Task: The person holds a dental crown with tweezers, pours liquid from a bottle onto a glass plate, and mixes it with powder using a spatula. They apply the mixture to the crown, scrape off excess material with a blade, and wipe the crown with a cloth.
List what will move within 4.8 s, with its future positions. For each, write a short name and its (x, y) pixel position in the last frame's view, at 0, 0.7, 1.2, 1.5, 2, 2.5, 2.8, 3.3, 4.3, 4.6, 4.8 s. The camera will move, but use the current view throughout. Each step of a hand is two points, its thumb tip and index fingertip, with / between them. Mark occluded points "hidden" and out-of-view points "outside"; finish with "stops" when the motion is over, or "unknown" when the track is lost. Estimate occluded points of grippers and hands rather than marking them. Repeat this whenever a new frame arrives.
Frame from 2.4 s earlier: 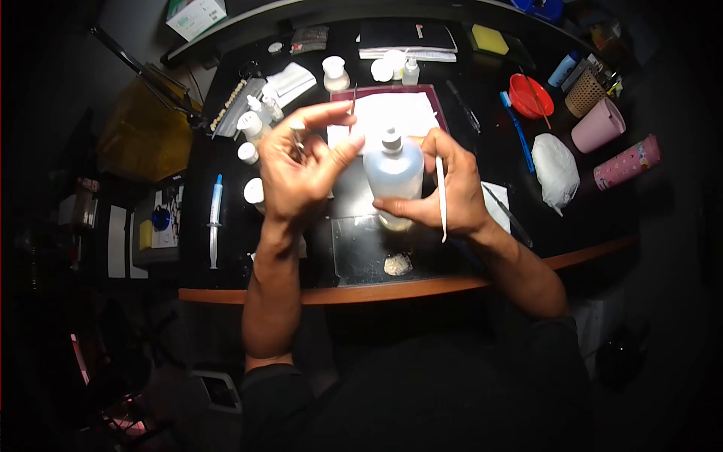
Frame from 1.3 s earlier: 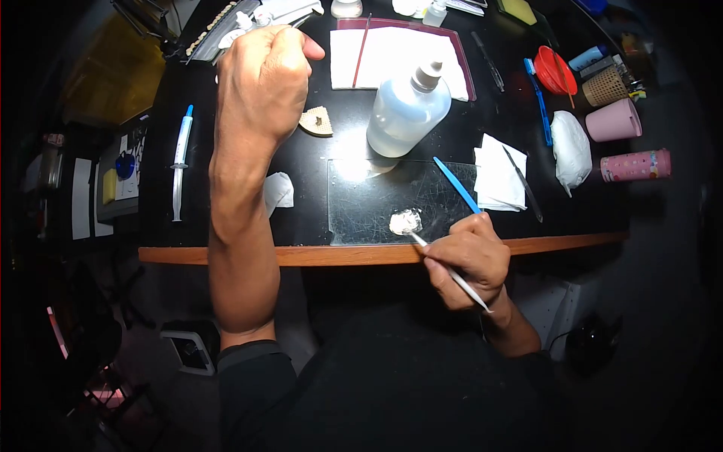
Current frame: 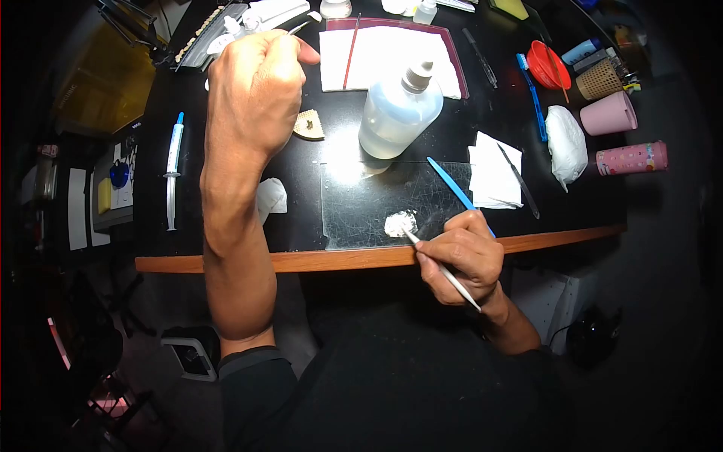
left hand: (285, 43)/(306, 55) (287, 50)/(307, 56) (284, 55)/(304, 58) (279, 53)/(303, 58) (280, 53)/(305, 58) (279, 59)/(304, 60) (280, 56)/(306, 56) (280, 57)/(305, 58) (280, 64)/(304, 60) (282, 55)/(307, 58) (278, 55)/(305, 60)

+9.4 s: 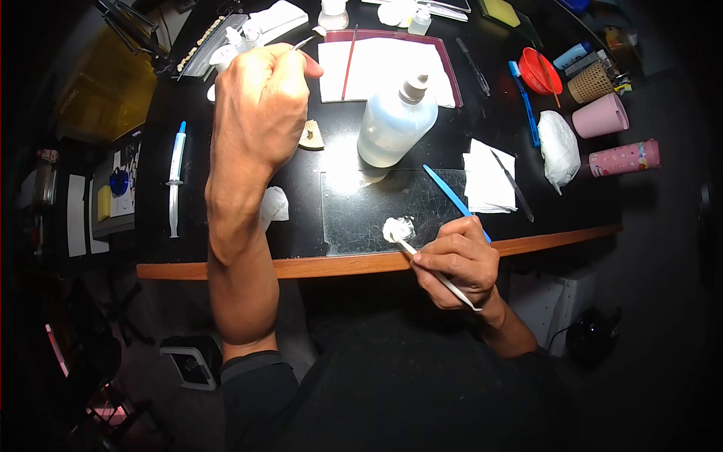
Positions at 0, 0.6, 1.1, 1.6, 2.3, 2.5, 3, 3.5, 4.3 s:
small white dental crown: (319, 32) (318, 31) (317, 31) (317, 30) (319, 33) (330, 31) (337, 32) (329, 28) (328, 22)
left hand: (293, 59)/(310, 68) (294, 61)/(310, 69) (293, 59)/(310, 66) (287, 57)/(310, 69) (287, 58)/(314, 71) (291, 54)/(319, 53) (294, 59)/(315, 36) (292, 52)/(319, 38) (284, 57)/(309, 66)

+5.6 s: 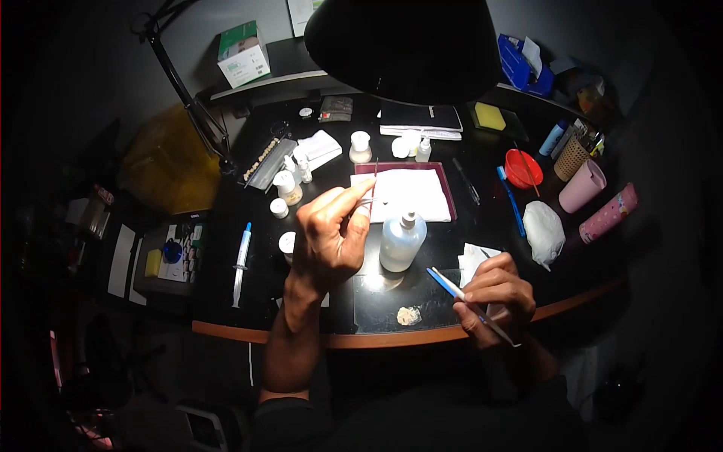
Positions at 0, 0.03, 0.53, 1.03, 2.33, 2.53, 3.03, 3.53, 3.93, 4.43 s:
translucent plastic squeeze bottle: (402, 241) (402, 241) (402, 241) (402, 241) (484, 195) stops
white double-ended spatula: (474, 308) (479, 301) (475, 261) (477, 257) (519, 196) (541, 198) (461, 254) (453, 257) stops
metal tweezers: (364, 202) (365, 202) (390, 220) (387, 217) (377, 227) (378, 235) (396, 231) (403, 232) stops
small white dental crown: (383, 199) (385, 199) (409, 217) (403, 215) (383, 195) (385, 197) (399, 210) (405, 213) stops
left hand: (360, 209)/(373, 177) (361, 210)/(375, 176) (385, 229)/(394, 198) (379, 225)/(391, 199) (377, 203)/(393, 227) (377, 204)/(392, 230) (390, 218)/(388, 248) (396, 224)/(384, 255) (397, 224)/(385, 256) (396, 225)/(391, 258)
right hand: (455, 302)/(469, 298) (459, 295)/(475, 290) (459, 253)/(473, 241) (467, 251)/(473, 242) (478, 193)/(511, 179) (507, 175)/(532, 174) (447, 251)/(445, 239) (439, 253)/(443, 240) (438, 253)/(444, 242) (432, 255)/(442, 245)

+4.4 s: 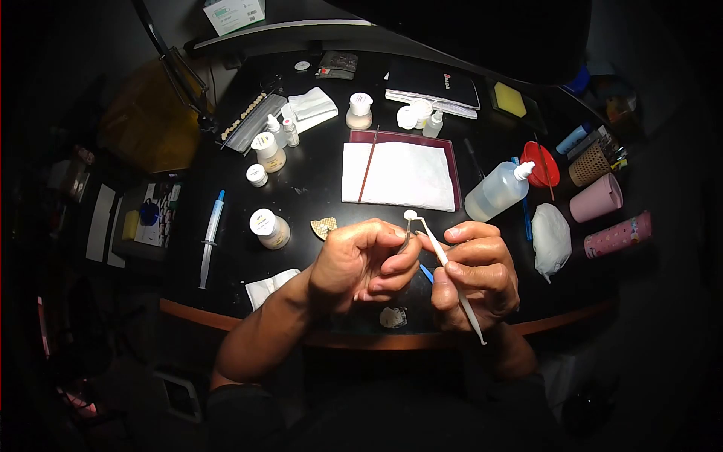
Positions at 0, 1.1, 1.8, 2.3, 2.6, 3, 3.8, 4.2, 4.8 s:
white double-ended spatula: (454, 280) (455, 281) (449, 324) (421, 344) (422, 345) (465, 322) (453, 281) stops
metal tweezers: (404, 240) (405, 239) (374, 236) (379, 203) (383, 203) (384, 225) (407, 228) stops
small white dental crown: (410, 215) (410, 215) (393, 188) (393, 190) (395, 190) (401, 203) (412, 209) stops
left hand: (393, 224)/(382, 266) (395, 226)/(379, 268) (384, 198)/(402, 243) (383, 207)/(378, 218) (385, 212)/(377, 221) (396, 236)/(402, 235) (402, 231)/(433, 262) stops
right hand: (434, 269)/(451, 264) (435, 269)/(451, 265) (440, 313)/(444, 315) (412, 333)/(413, 333) (413, 333)/(414, 332) (456, 311)/(460, 309) (434, 264)/(445, 264) stops

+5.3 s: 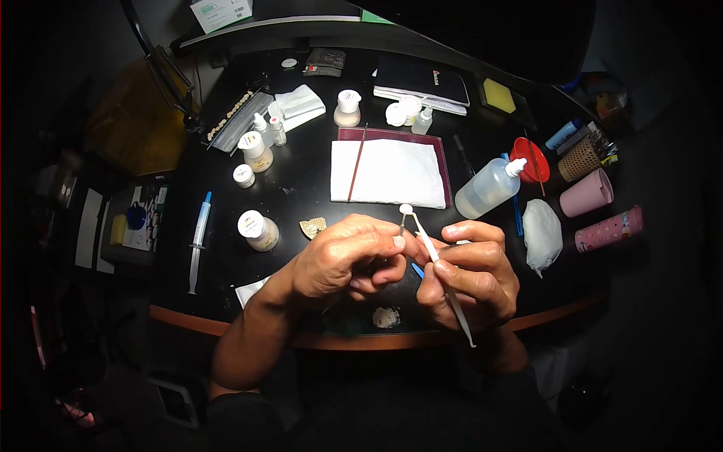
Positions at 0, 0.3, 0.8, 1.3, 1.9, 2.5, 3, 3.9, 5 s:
white double-ended spatula: (445, 280) (448, 282) (448, 281) (467, 286) (486, 280) (460, 276) (455, 272) stops
metal tweezers: (402, 228) (403, 229) (402, 227) (397, 227) (373, 228) (395, 272) (400, 272) hidden (398, 272)
small white dental crown: (406, 209) (406, 209) (406, 209) (405, 207) (390, 184) (411, 202) (413, 205) hidden (413, 205)
left hand: (399, 231)/(426, 265) (399, 231)/(429, 266) (398, 229)/(428, 267) (390, 227)/(413, 276) (390, 206)/(399, 212) (407, 227)/(427, 246) (413, 230)/(429, 250) unknown
right hand: (425, 265)/(435, 264) (426, 265)/(441, 265) (426, 266)/(440, 266) (453, 272)/(467, 270) (471, 268)/(487, 261) (440, 260)/(457, 259) (436, 258)/(450, 256) (430, 257)/(445, 255) (424, 260)/(441, 254)

